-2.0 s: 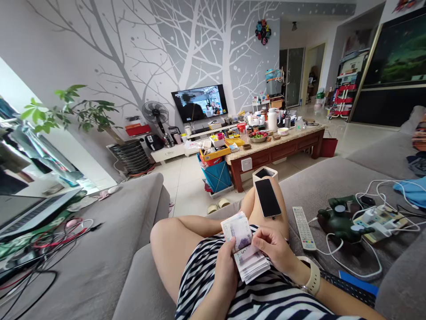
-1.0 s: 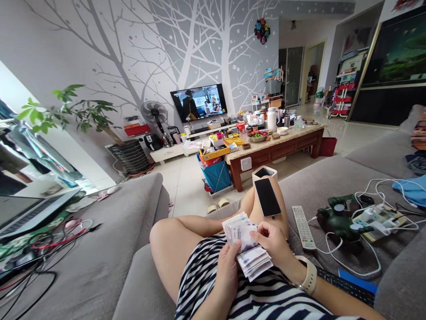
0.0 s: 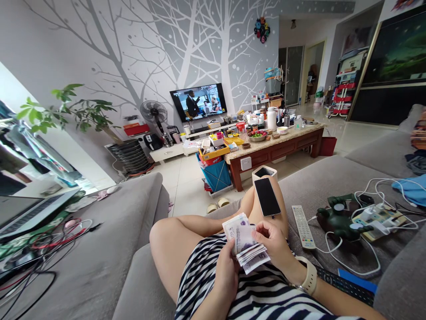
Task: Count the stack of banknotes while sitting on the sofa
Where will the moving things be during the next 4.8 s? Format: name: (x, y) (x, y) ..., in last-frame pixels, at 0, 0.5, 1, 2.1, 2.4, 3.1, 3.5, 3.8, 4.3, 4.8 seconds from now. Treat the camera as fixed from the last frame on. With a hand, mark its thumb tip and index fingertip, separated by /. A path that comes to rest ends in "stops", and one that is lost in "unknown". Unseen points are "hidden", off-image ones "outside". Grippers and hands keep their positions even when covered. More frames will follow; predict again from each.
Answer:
left hand: (237, 239)/(242, 233) (239, 240)/(244, 234) (240, 240)/(246, 234) (244, 238)/(251, 232) (241, 237)/(248, 233) (242, 238)/(250, 237) (241, 238)/(248, 236) (242, 239)/(247, 235) (241, 241)/(246, 241) (242, 242)/(245, 237)
right hand: (252, 233)/(255, 236) (252, 232)/(254, 235) (253, 231)/(255, 234) (252, 236)/(254, 244) (252, 237)/(254, 245) (252, 237)/(254, 243) (251, 238)/(254, 243) (251, 238)/(253, 244) (251, 242)/(254, 250) (252, 242)/(254, 251)

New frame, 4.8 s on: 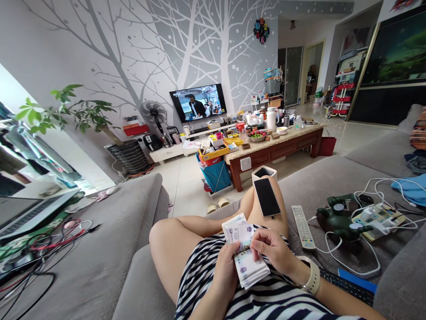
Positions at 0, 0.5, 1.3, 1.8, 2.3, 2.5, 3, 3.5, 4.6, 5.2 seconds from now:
right hand: (251, 243)/(254, 252) (248, 241)/(258, 239) (250, 237)/(256, 243) (251, 236)/(253, 242) (252, 234)/(252, 244) (252, 235)/(249, 240) (251, 237)/(250, 243) (252, 238)/(255, 250) (254, 239)/(254, 252) (250, 234)/(259, 241)

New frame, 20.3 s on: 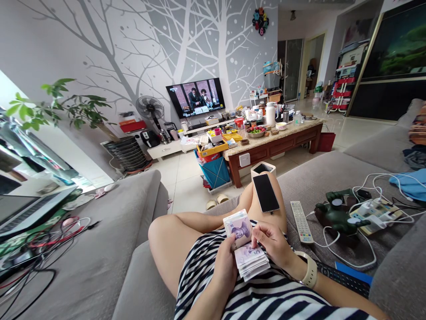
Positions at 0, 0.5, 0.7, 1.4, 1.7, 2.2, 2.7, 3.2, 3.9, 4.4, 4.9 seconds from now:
right hand: (252, 231)/(255, 245) (252, 225)/(258, 236) (252, 225)/(259, 235) (251, 230)/(253, 236) (252, 230)/(252, 236) (252, 229)/(252, 237) (253, 229)/(253, 237) (253, 230)/(253, 239) (249, 232)/(258, 236) stops

